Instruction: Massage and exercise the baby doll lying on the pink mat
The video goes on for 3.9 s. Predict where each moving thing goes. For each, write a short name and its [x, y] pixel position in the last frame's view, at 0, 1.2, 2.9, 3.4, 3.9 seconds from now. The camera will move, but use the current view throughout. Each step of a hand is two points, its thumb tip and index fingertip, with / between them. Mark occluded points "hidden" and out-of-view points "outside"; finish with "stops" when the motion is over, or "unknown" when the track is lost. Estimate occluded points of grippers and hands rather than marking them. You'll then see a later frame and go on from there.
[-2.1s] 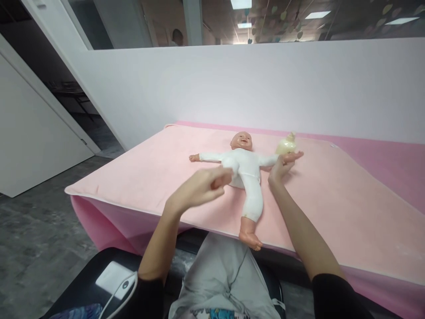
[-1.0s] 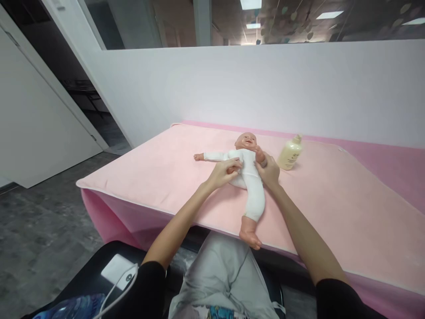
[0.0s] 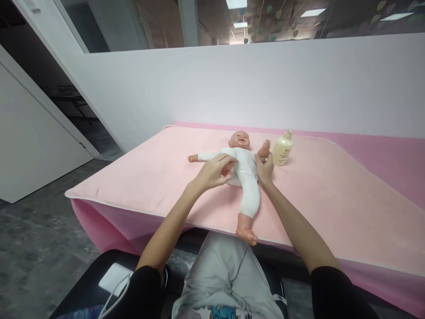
left hand: [227, 173]/[237, 164] [220, 200]/[228, 188] [221, 183]/[221, 166] [220, 199]/[216, 170] [221, 201]/[218, 173]
right hand: [258, 155]/[262, 151] [277, 156]/[284, 154] [264, 154]/[269, 151] [271, 168]/[270, 166] [237, 228]/[242, 209]

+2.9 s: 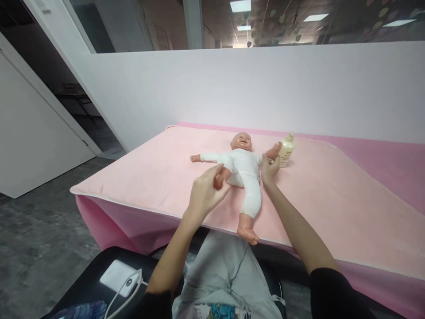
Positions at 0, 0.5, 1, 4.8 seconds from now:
left hand: [223, 183]/[224, 166] [222, 198]/[218, 170] [223, 200]/[220, 173] unknown
right hand: [265, 155]/[270, 153] [272, 170]/[271, 168] [238, 228]/[243, 209] [265, 217]/[272, 207]

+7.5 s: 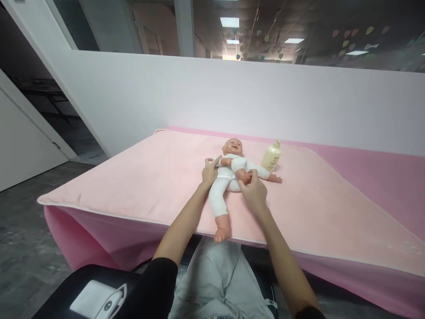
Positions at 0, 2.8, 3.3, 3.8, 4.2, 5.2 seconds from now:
baby doll in white bodysuit: [230, 170] [239, 173] [235, 174] stops
left hand: [215, 167]/[218, 157] [228, 168]/[216, 159] [222, 166]/[209, 157] [203, 155]/[202, 156] [190, 159]/[187, 156] [195, 157]/[194, 158]

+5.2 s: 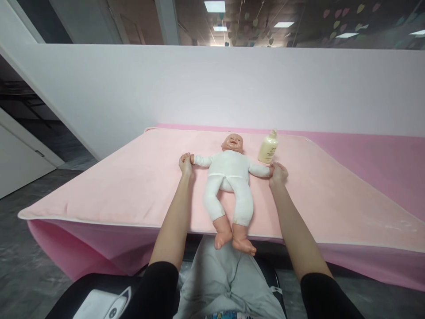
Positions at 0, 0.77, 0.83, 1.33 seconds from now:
left hand: [189, 153]/[188, 155] [189, 153]/[189, 156] [191, 154]/[189, 156] [177, 156]/[185, 159]
right hand: [272, 164]/[277, 163] [278, 164]/[278, 165] [275, 163]/[278, 164] [283, 166]/[278, 166]

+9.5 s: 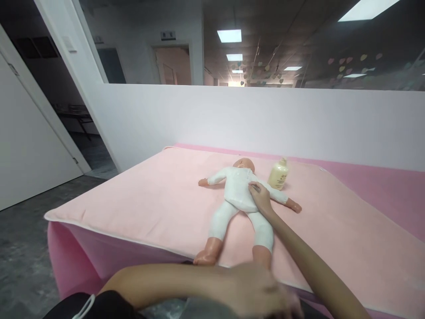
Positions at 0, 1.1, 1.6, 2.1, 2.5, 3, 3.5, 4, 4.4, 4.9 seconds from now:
right hand: [250, 185]/[249, 185] [245, 197]/[245, 198] [250, 193]/[247, 193] unknown

